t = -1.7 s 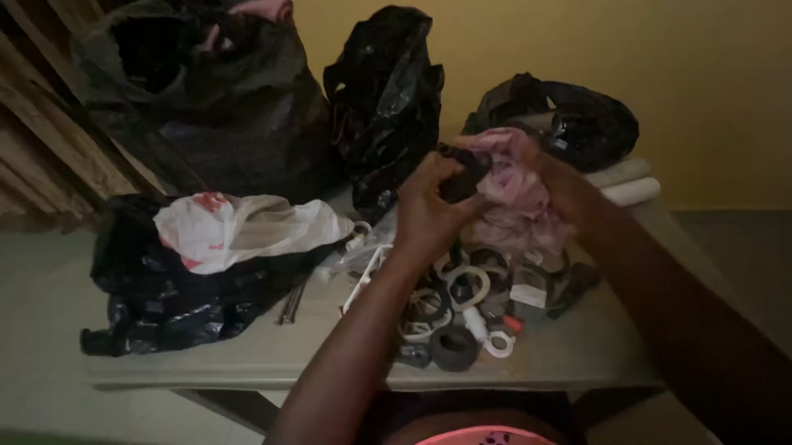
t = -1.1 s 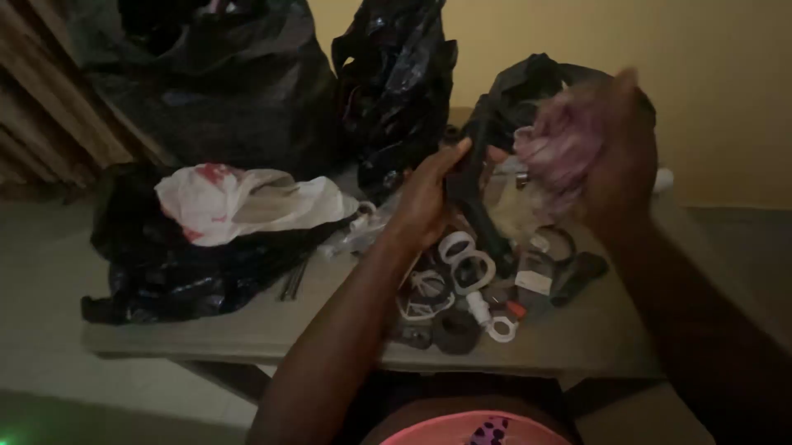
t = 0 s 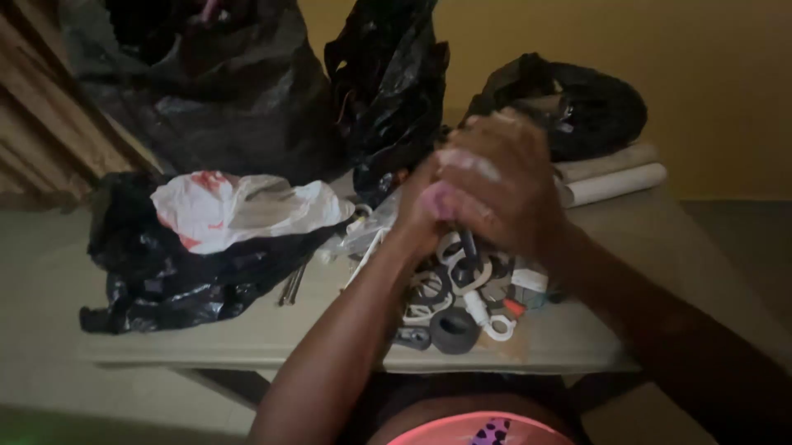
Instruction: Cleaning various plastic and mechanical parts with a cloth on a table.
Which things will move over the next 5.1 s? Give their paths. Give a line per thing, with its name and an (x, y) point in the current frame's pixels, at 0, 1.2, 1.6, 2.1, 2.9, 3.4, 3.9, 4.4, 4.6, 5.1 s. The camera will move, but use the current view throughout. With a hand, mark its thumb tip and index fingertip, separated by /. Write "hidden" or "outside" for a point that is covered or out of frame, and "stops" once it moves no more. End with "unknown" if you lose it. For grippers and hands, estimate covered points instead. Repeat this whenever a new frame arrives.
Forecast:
black curved plastic handle: (465, 222) (462, 193) (472, 183) (466, 194) (479, 183) (469, 176) (466, 204) (452, 164) (465, 204) (449, 192)
pink cloth: (452, 188) (499, 178) (505, 150) (496, 171) (520, 143) (542, 135) (481, 164) (451, 204) (499, 159) (457, 199)
left hand: (439, 155)/(468, 159) (440, 145)/(479, 187) (441, 139)/(484, 169) (446, 140)/(495, 174) (468, 157)/(490, 155) (453, 144)/(484, 149) (447, 162)/(464, 150) (441, 146)/(464, 178) (455, 150)/(477, 180) (422, 136)/(458, 164)
right hand: (439, 208)/(444, 176) (472, 166)/(469, 160) (486, 149)/(489, 143) (473, 173)/(478, 167) (493, 136)/(503, 135) (554, 102)/(539, 117) (461, 179)/(466, 155) (438, 229)/(436, 212) (468, 171)/(472, 159) (435, 212)/(440, 189)

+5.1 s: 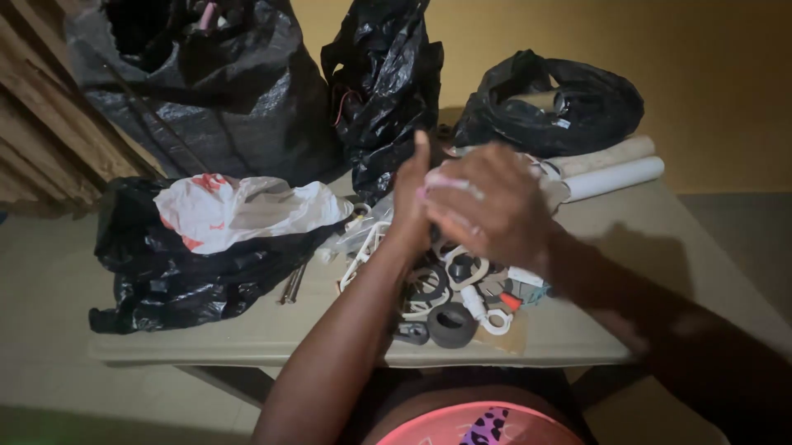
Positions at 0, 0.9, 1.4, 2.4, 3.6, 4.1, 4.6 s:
black curved plastic handle: (445, 189) (409, 164) (421, 160) (399, 138) (453, 173) (445, 171) (440, 164)
pink cloth: (450, 195) (428, 214) (445, 184) (439, 197) (483, 159) (458, 184) (457, 183)
left hand: (417, 135)/(454, 162) (388, 128)/(418, 158) (405, 133)/(447, 139) (381, 122)/(440, 114) (444, 136)/(470, 140) (435, 133)/(470, 154) (431, 136)/(462, 138)
right hand: (430, 209)/(434, 186) (412, 230)/(405, 211) (442, 186)/(442, 170) (424, 208)/(437, 168) (478, 153)/(487, 123) (443, 203)/(440, 190) (435, 186)/(443, 163)

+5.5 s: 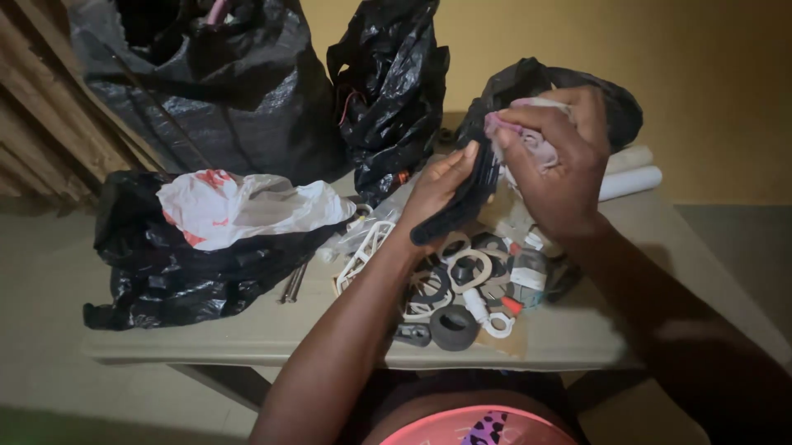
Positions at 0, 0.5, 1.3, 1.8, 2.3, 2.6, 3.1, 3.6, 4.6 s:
black curved plastic handle: (475, 188) (447, 170) (441, 174) (438, 174) (436, 178) (428, 175) (436, 179) (441, 177) (465, 198)
pink cloth: (522, 138) (490, 167) (468, 179) (518, 165) (475, 178) (460, 184) (477, 221) (479, 201) (501, 176)
left hand: (470, 146)/(490, 166) (433, 126)/(466, 123) (444, 130)/(459, 130) (433, 125)/(454, 127) (436, 131)/(454, 136) (429, 125)/(444, 136) (447, 134)/(457, 141) (446, 132)/(467, 151) (471, 152)/(486, 165)
right hand: (506, 134)/(509, 118) (468, 166)/(466, 152) (457, 203)/(450, 180) (494, 153)/(489, 132) (465, 203)/(448, 174) (449, 216)/(429, 173) (457, 212)/(440, 188) (462, 206)/(452, 180) (485, 159)/(473, 143)

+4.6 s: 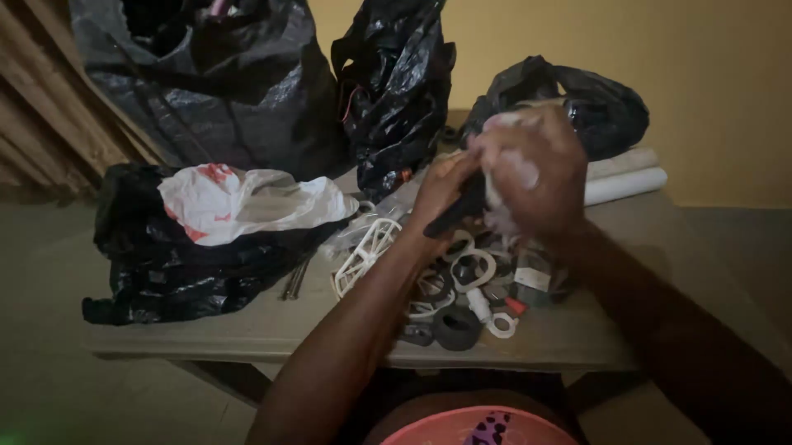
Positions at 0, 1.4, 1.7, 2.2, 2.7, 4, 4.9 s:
black curved plastic handle: (469, 198) (457, 170) (455, 177) (425, 168) (437, 161) (438, 151) (435, 173)
pink cloth: (507, 176) (432, 247) (514, 186) (438, 225) (476, 211) (445, 194) (462, 170)
left hand: (476, 150)/(491, 164) (440, 133)/(464, 145) (443, 137)/(467, 139) (392, 123)/(449, 135) (422, 129)/(464, 125) (424, 137)/(466, 133) (415, 136)/(449, 138)
right hand: (491, 159)/(480, 142) (429, 262)/(409, 247) (509, 162)/(509, 151) (422, 251)/(419, 218) (461, 229)/(464, 187) (427, 213)/(426, 189) (454, 186)/(451, 177)

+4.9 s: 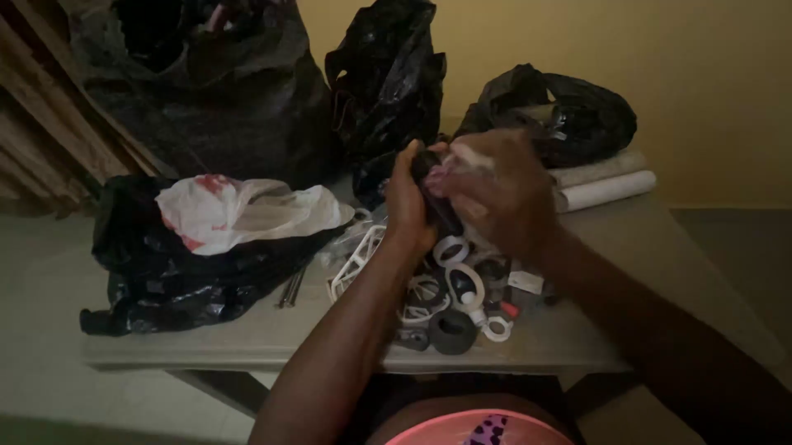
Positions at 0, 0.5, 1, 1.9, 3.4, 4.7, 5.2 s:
black curved plastic handle: (429, 179) (434, 185) (429, 160) (452, 198) (444, 184) (444, 212) (444, 191)
pink cloth: (455, 176) (453, 192) (460, 193) (487, 182) (527, 161) (473, 218) (476, 218)
left hand: (410, 144)/(443, 144) (420, 149)/(452, 150) (416, 146)/(458, 138) (442, 146)/(483, 146) (402, 133)/(476, 144) (417, 141)/(459, 152) (421, 142)/(447, 141)
right hand: (447, 192)/(445, 183) (445, 202)/(437, 192) (448, 211)/(443, 192) (470, 168)/(476, 156) (511, 135)/(514, 120) (471, 190)/(462, 160) (466, 212)/(464, 180)

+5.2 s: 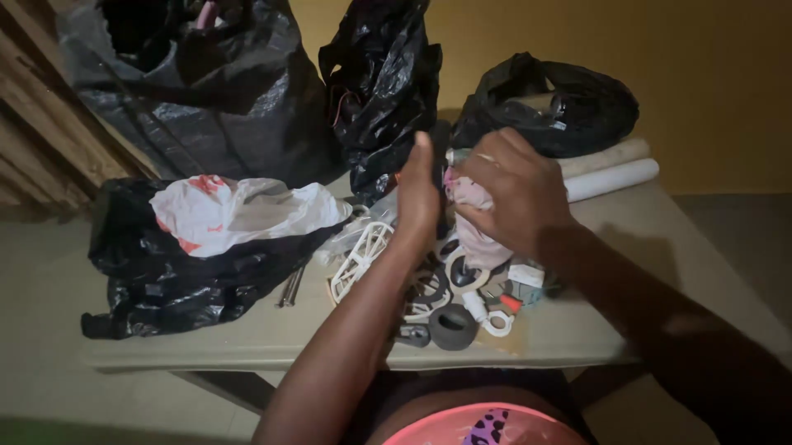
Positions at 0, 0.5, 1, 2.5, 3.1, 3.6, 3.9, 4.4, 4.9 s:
black curved plastic handle: (442, 185) (441, 180) (447, 186) (444, 179) (440, 174) (440, 171) (438, 171) (424, 168) (409, 165)
pink cloth: (474, 213) (497, 188) (475, 200) (477, 204) (484, 221) (485, 198) (488, 215) (465, 201) (485, 183)
left hand: (417, 136)/(444, 134) (429, 145)/(454, 162) (430, 140)/(454, 138) (429, 145)/(457, 151) (425, 136)/(460, 140) (425, 136)/(461, 152) (416, 139)/(429, 124) (456, 172)/(467, 160) (391, 131)/(434, 130)
right hand: (465, 207)/(461, 174) (480, 158)/(490, 147) (466, 199)/(460, 174) (464, 200)/(454, 176) (466, 226)/(457, 218) (463, 181)/(460, 165) (470, 216)/(460, 191) (442, 205)/(448, 171) (484, 170)/(467, 148)

